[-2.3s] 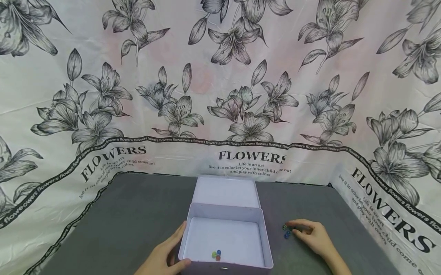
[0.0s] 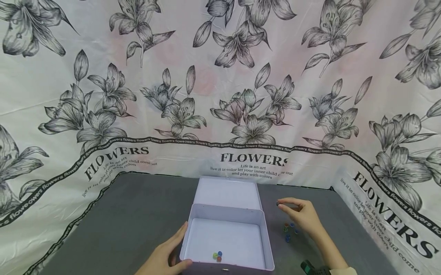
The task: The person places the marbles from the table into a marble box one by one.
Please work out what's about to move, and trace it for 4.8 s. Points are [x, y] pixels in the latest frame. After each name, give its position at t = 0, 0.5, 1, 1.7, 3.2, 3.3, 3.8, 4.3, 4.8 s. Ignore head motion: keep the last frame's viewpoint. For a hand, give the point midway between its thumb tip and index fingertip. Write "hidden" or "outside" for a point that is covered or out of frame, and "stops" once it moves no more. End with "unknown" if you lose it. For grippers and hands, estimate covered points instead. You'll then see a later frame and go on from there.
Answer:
blue glass marble: [278, 204] [264, 192] [249, 184] [220, 188] [213, 216] [216, 249] stops
right hand: [281, 202] [267, 191] [252, 184] [224, 188] [214, 215] [214, 213] [231, 199] [271, 201] [292, 214]

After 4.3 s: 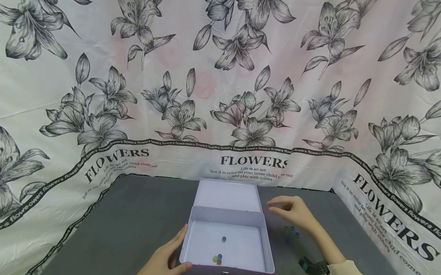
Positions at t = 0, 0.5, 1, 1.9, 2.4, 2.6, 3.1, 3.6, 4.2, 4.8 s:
blue glass marble: [297, 235] [297, 235] [297, 235] [297, 232] [297, 232] [296, 231] [293, 224] [287, 207] [271, 197] [255, 188]
right hand: [271, 206] [293, 220] [295, 227] [298, 231] [298, 231] [297, 231] [296, 223] [291, 206] [275, 197] [260, 188]

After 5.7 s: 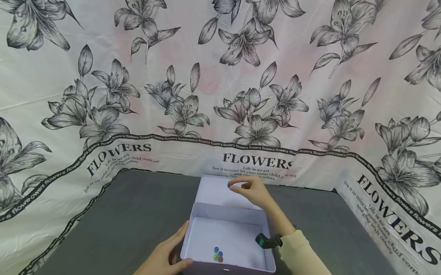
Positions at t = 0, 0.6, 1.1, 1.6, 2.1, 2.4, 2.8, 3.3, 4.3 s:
blue glass marble: [229, 186] [217, 198] [213, 209] [225, 258] stops
right hand: [233, 185] [220, 197] [216, 208] [216, 213] [231, 196] [260, 194] [283, 204] [294, 222] [295, 227]

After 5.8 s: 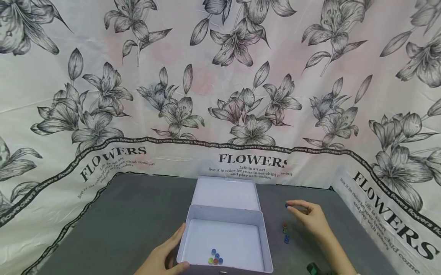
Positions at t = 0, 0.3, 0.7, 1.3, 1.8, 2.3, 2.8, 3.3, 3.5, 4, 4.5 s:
blue glass marble: [287, 205] [282, 198] [268, 197] [244, 187] [222, 189] [210, 200] [207, 208] [208, 216] [208, 233] stops
right hand: [289, 204] [285, 197] [272, 196] [249, 187] [229, 189] [217, 200] [213, 209] [213, 218] [213, 216] [215, 209] [243, 197]

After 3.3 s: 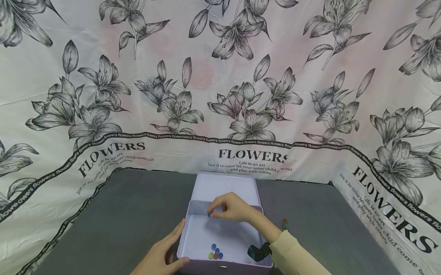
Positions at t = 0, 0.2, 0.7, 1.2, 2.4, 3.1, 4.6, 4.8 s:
blue glass marble: [209, 215] [224, 259] stops
red glass marble: [285, 221] [285, 221] [285, 221] [285, 221] [285, 221] [285, 219] [275, 193] [271, 189]
right hand: [213, 214] [213, 212] [215, 205] [243, 193] [287, 213] [286, 218] [276, 193] [273, 189]

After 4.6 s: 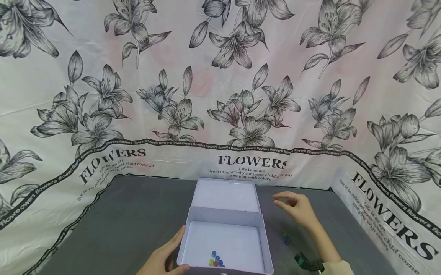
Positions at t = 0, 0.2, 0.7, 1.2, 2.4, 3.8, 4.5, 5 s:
red glass marble: [275, 199] [270, 194] [260, 186] [240, 182] [209, 207] [217, 247] stops
right hand: [276, 198] [273, 195] [263, 186] [244, 183] [213, 207] [225, 204] [273, 198] [285, 217]

